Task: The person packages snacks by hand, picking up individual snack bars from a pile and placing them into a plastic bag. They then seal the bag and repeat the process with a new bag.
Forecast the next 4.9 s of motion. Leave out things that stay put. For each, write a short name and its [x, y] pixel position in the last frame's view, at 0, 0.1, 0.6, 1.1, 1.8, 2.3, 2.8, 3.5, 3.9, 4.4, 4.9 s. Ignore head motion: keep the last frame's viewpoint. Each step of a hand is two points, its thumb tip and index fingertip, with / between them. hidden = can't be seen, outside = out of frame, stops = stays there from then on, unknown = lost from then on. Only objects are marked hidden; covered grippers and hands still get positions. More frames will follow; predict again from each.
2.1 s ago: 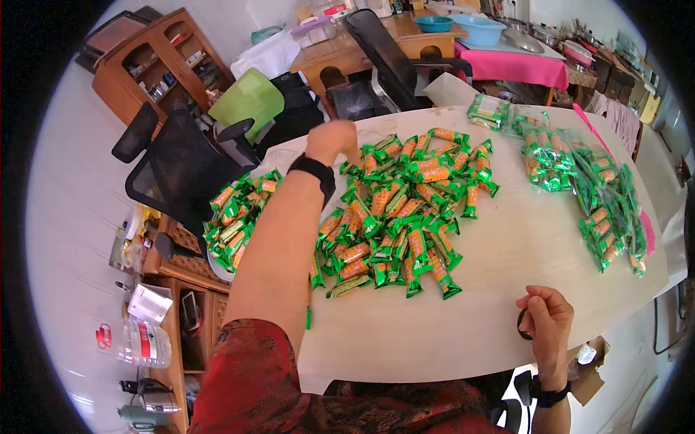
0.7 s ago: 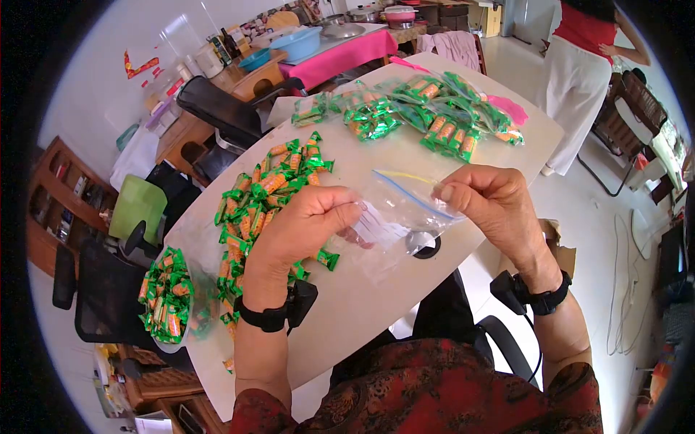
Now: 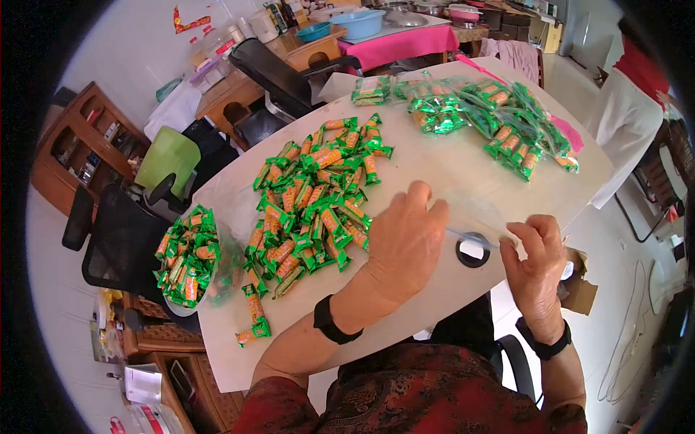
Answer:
clear zip bag: [475, 217] [474, 215] [475, 196] [483, 197] [489, 200] [500, 191] [496, 194] [490, 195] [491, 195] [500, 193] [501, 195]
green and orange snack bar: hidden hidden hidden [380, 129] [478, 224] [479, 186] [470, 173] stops
green and orange snack bar: hidden hidden hidden hidden [384, 151] [384, 151] [384, 151] [421, 180] [483, 228] [485, 225] [490, 224]
left hand: [433, 221]/[441, 209] [436, 227]/[439, 221] [401, 173]/[398, 169] [376, 140]/[384, 127] [469, 249]/[484, 237] [479, 217]/[496, 192] [457, 207]/[470, 182] [416, 186]/[424, 180] [467, 250]/[478, 244] [470, 242]/[470, 235] [476, 240]/[478, 237]
right hand: [509, 240]/[513, 231] [508, 243]/[512, 234] [497, 230]/[503, 231] [498, 228]/[505, 231] [498, 226]/[505, 231] [497, 229]/[504, 233] [496, 228]/[503, 231] [497, 227]/[504, 229] [498, 226]/[505, 228] [500, 224]/[506, 228] [502, 222]/[508, 221]

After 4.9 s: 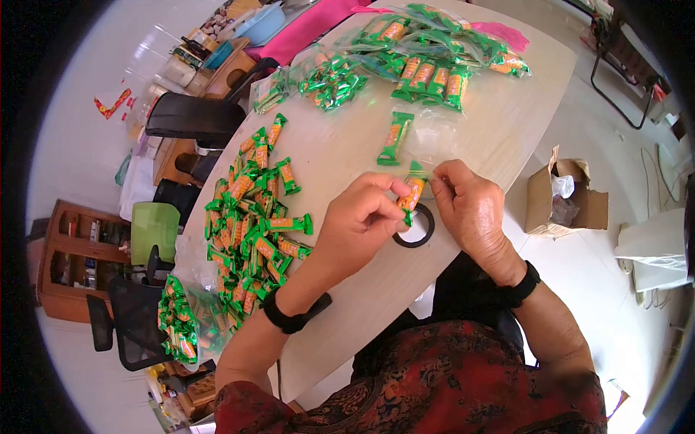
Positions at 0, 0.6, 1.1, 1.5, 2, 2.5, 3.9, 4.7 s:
clear zip bag: [421, 146] [422, 148] [408, 149] [408, 154] [410, 145] [416, 145] [407, 143] [430, 142]
green and orange snack bar: [412, 192] [406, 129] [402, 140] stops
green and orange snack bar: [288, 176] [288, 176] [285, 167] [357, 206] [411, 172] [425, 138] stops
green and orange snack bar: [289, 224] [289, 224] [289, 224] [289, 224] [289, 224] [289, 224] [409, 196] [441, 139]
left hand: [399, 219]/[397, 217] [397, 169]/[409, 142] [295, 193]/[293, 180] [348, 246]/[350, 234] [405, 212]/[415, 199] [398, 160]/[407, 140] [386, 225]/[389, 213] [414, 153]/[419, 140]

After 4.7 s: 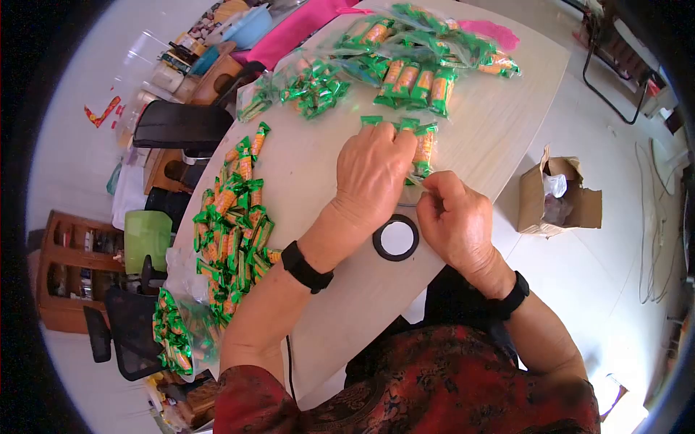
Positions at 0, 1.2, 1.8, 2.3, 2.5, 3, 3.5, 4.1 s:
clear zip bag: [413, 152] [392, 155] [395, 152] [394, 149] [392, 151] [390, 152] [391, 152] [405, 144]
green and orange snack bar: [274, 256] [391, 227] [395, 161] [376, 131] stops
green and orange snack bar: hidden hidden hidden hidden hidden hidden [369, 209] [399, 147]
left hand: [397, 164]/[401, 151] [376, 259]/[394, 235] [385, 202]/[380, 203] [369, 171]/[368, 159] [358, 182]/[358, 167] [227, 207]/[224, 201] [345, 231]/[349, 215] [388, 177]/[383, 143]

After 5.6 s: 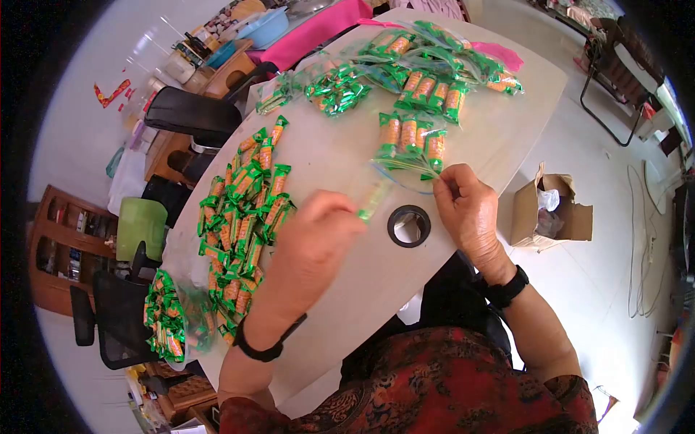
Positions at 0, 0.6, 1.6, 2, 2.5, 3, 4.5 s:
clear zip bag: [412, 146] [421, 139] [412, 148] [413, 146] [416, 142] [418, 140] [429, 129]
green and orange snack bar: [372, 202] [427, 140] [425, 143] [425, 143] [425, 143] [425, 143] hidden
green and orange snack bar: hidden hidden [286, 211] [382, 201] [434, 180] [434, 169] hidden
left hand: [350, 232]/[357, 225] [421, 159]/[422, 159] [285, 223]/[279, 206] [364, 210]/[374, 186] [424, 207]/[442, 183] [431, 197]/[439, 187] [438, 168]/[444, 156]

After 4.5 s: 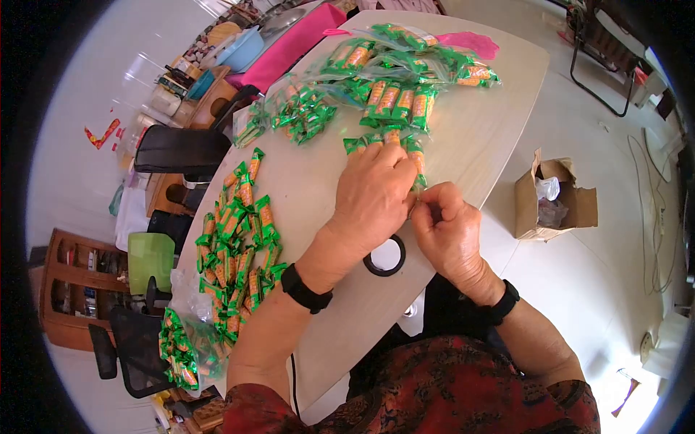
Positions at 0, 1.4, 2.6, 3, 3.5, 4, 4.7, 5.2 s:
clear zip bag: [393, 148] [386, 170] outside [389, 39] [395, 36] stops
clear zip bag: hidden hidden hidden hidden hidden hidden [207, 264] [290, 262]
left hand: [406, 190]/[408, 178] [270, 217]/[263, 214] [207, 215]/[207, 221] [90, 345]/[98, 342] [215, 177]/[215, 178] [175, 238]/[168, 236] [185, 274]/[181, 248] [252, 274]/[266, 259]
right hand: [418, 204]/[426, 197] [365, 152]/[380, 147] outside [351, 21]/[359, 19] [340, 34]/[340, 29] [399, 150]/[406, 135] [283, 251]/[307, 205] [325, 229]/[322, 223]

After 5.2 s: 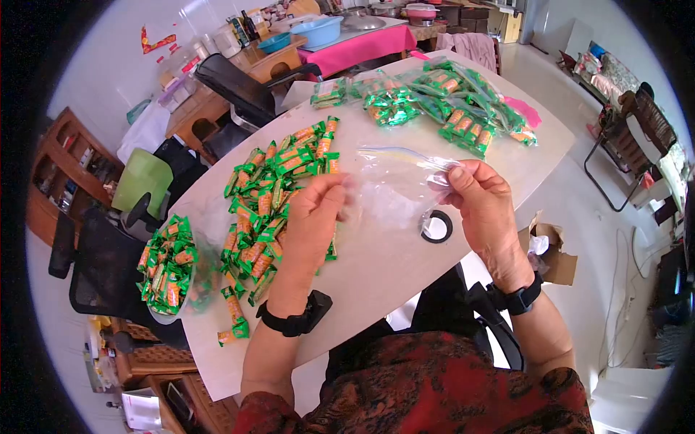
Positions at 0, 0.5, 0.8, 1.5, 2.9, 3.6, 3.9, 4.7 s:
clear zip bag: [400, 190] [414, 208] [423, 210] [457, 208] [419, 185] [433, 184] [440, 183] [439, 178]
green and orange snack bar: [232, 333] [232, 333] [232, 333] [232, 333] [433, 219] [429, 194] [424, 191] hidden
left hand: [348, 192]/[360, 187] [389, 201]/[398, 182] [394, 209]/[396, 202] [397, 194]/[392, 191] [420, 241]/[412, 234] [425, 210]/[412, 204] [416, 203]/[401, 184] [411, 185]/[406, 171]
right hand: [454, 169]/[445, 168] [443, 195]/[441, 192] [437, 206]/[445, 192] [494, 189]/[506, 184] [445, 214]/[455, 218] stops

